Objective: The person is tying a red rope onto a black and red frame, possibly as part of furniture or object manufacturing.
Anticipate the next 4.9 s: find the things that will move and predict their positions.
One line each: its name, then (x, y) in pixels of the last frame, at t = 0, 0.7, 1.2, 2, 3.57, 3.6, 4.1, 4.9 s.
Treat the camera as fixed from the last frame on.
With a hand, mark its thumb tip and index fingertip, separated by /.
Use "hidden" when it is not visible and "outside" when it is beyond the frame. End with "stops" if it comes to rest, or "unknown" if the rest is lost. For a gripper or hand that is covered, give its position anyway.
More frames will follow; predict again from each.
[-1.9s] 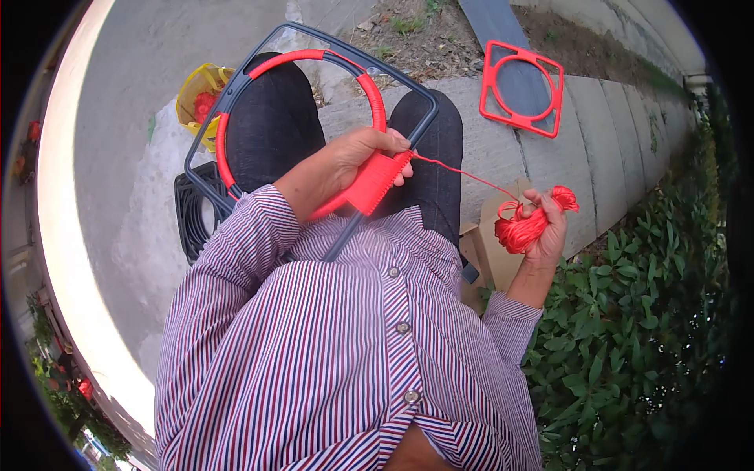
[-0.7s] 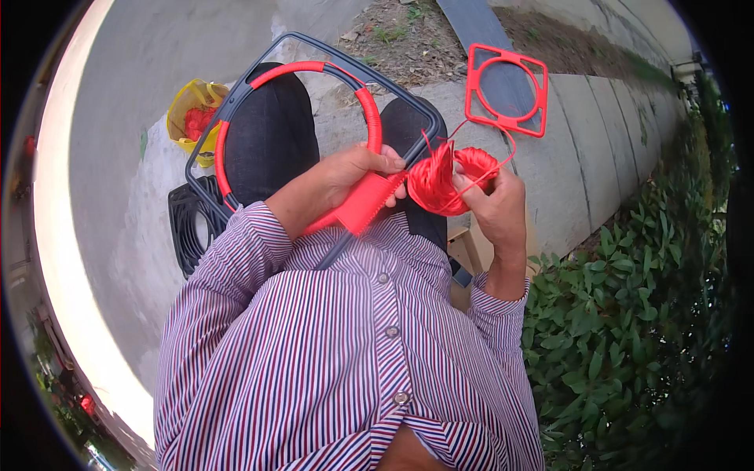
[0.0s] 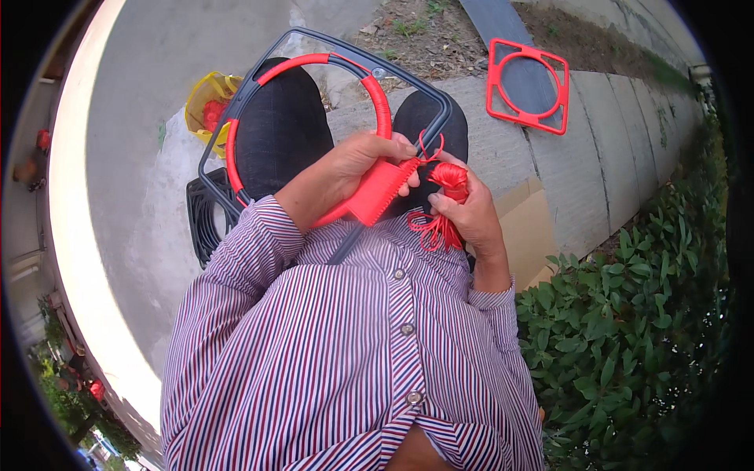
bundle of red rope: (445, 205) (456, 204) (497, 149) (446, 137) (562, 238) (558, 234) (437, 210) (463, 166)
left hand: (411, 148)/(408, 151) (405, 139)/(406, 140) (395, 136)/(401, 129) (402, 121)/(419, 145) (408, 142)/(401, 145) (407, 140)/(399, 144) (413, 150)/(410, 156) (420, 153)/(418, 157)
right hand: (441, 194)/(444, 168) (442, 194)/(444, 186) (503, 132)/(500, 120) (470, 170)/(471, 160) (591, 219)/(576, 217) (589, 217)/(572, 214) (429, 212)/(433, 176) (492, 169)/(499, 160)

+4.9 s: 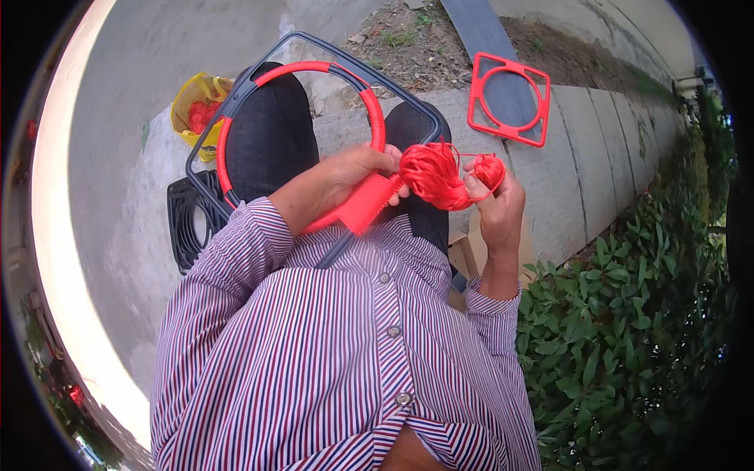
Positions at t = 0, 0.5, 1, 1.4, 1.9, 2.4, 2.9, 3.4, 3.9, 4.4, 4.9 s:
black frame partly wrapped in red rope: (306, 147) (286, 148) (293, 147) (299, 149) (301, 148) (300, 147) (300, 147) (306, 149) (307, 146) (292, 148) (292, 147)
bundle of red rope: (448, 175) (491, 290) (494, 216) (403, 138) (424, 139) (473, 199) (484, 240) (423, 219) (430, 134) (514, 259) (471, 275)
left hand: (407, 162)/(404, 166) (377, 116)/(390, 127) (382, 138)/(388, 142) (380, 134)/(381, 116) (389, 135)/(402, 148) (400, 159)/(398, 166) (397, 147)/(395, 155) (394, 161)/(390, 166) (404, 168)/(402, 171) (387, 142)/(385, 147) (387, 125)/(384, 137)
right hand: (475, 179)/(482, 170) (513, 262)/(502, 266) (510, 200)/(507, 189) (412, 130)/(416, 112) (452, 168)/(457, 146) (472, 180)/(477, 172) (469, 232)/(474, 217) (405, 207)/(413, 157) (424, 144)/(435, 118) (539, 238)/(521, 227) (481, 245)/(471, 250)

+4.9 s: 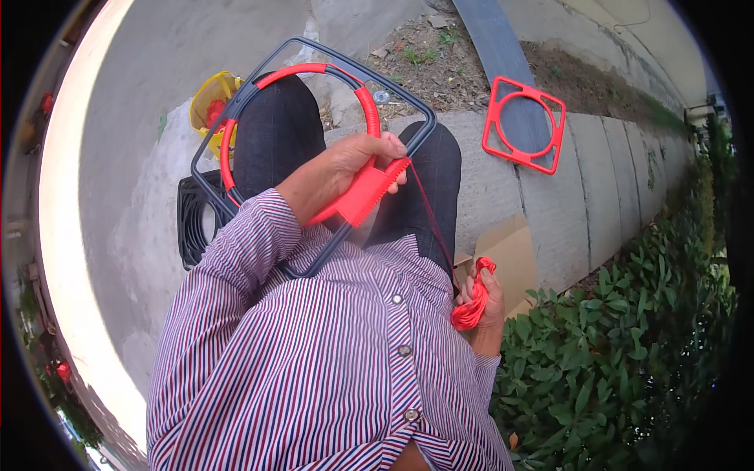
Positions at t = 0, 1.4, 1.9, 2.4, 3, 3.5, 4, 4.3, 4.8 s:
black frame partly wrapped in red rope: (306, 152) (313, 155) (315, 153) (304, 154) (313, 155) (321, 155) (295, 146) (304, 145) (318, 142)
bundle of red rope: (474, 297) (475, 197) (437, 226) (541, 252) (425, 229) (444, 160) (546, 274) (487, 237) (426, 249)
left hand: (404, 139)/(401, 151) (393, 138)/(412, 151) (412, 172)/(412, 177) (400, 159)/(396, 164) (404, 179)/(400, 182) (423, 190)/(417, 191) (395, 146)/(390, 153) (401, 146)/(396, 151) (420, 139)/(420, 144)
right hand: (486, 268)/(476, 272) (493, 204)/(495, 186) (433, 205)/(439, 197) (554, 232)/(555, 228) (411, 215)/(422, 166) (445, 162)/(455, 142) (562, 278)/(556, 263) (496, 218)/(501, 195) (413, 251)/(421, 246)

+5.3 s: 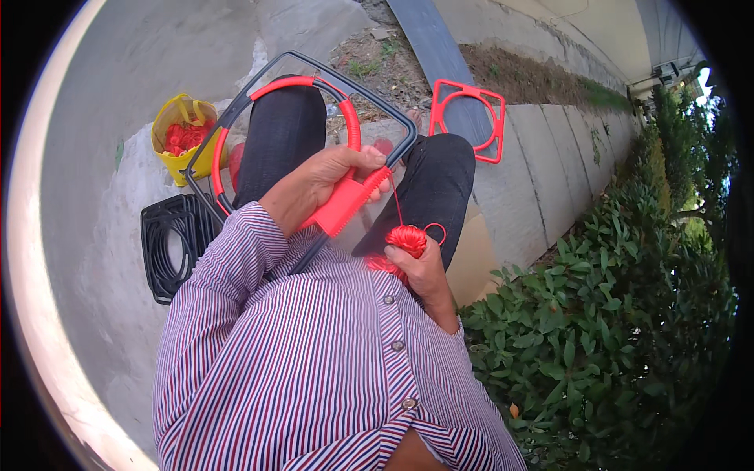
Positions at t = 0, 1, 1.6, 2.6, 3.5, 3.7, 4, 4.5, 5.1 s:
black frame partly wrapped in red rope: (295, 159) (301, 157) (321, 162) (403, 164) (454, 185) stops
bundle of red rope: (398, 251) (401, 270) (405, 263) (462, 279) (610, 365) (584, 325) (452, 218) (491, 235) (423, 164)
left hand: (382, 157)/(376, 160) (371, 170)/(383, 185) (392, 160)/(391, 173) (425, 170)/(416, 173) (435, 280)/(465, 263) (449, 206)/(448, 211) (441, 130)/(442, 151) (470, 246)/(486, 221) (413, 154)/(430, 150)
right hand: (389, 251)/(391, 246) (392, 263)/(388, 258) (405, 251)/(404, 245) (492, 268)/(488, 255) (646, 357)/(654, 348) (612, 339)/(611, 314) (459, 229)/(458, 212) (503, 245)/(490, 211) (477, 195)/(473, 189)

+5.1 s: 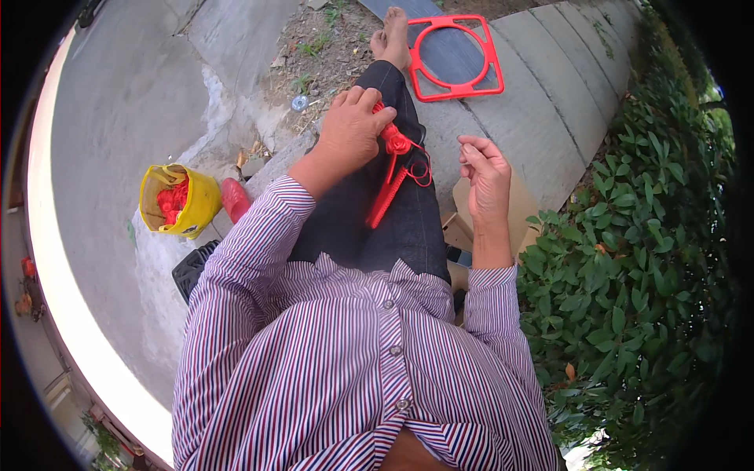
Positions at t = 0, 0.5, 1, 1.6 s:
bundle of red rope: (391, 133) (421, 148) (554, 298) (448, 231)
left hand: (376, 126)/(393, 115) (397, 146)/(408, 127) (405, 194)/(402, 176) (408, 185)/(409, 166)
right hand: (465, 147)/(459, 141) (425, 161)/(434, 149) (582, 282)/(567, 252) (444, 219)/(445, 212)

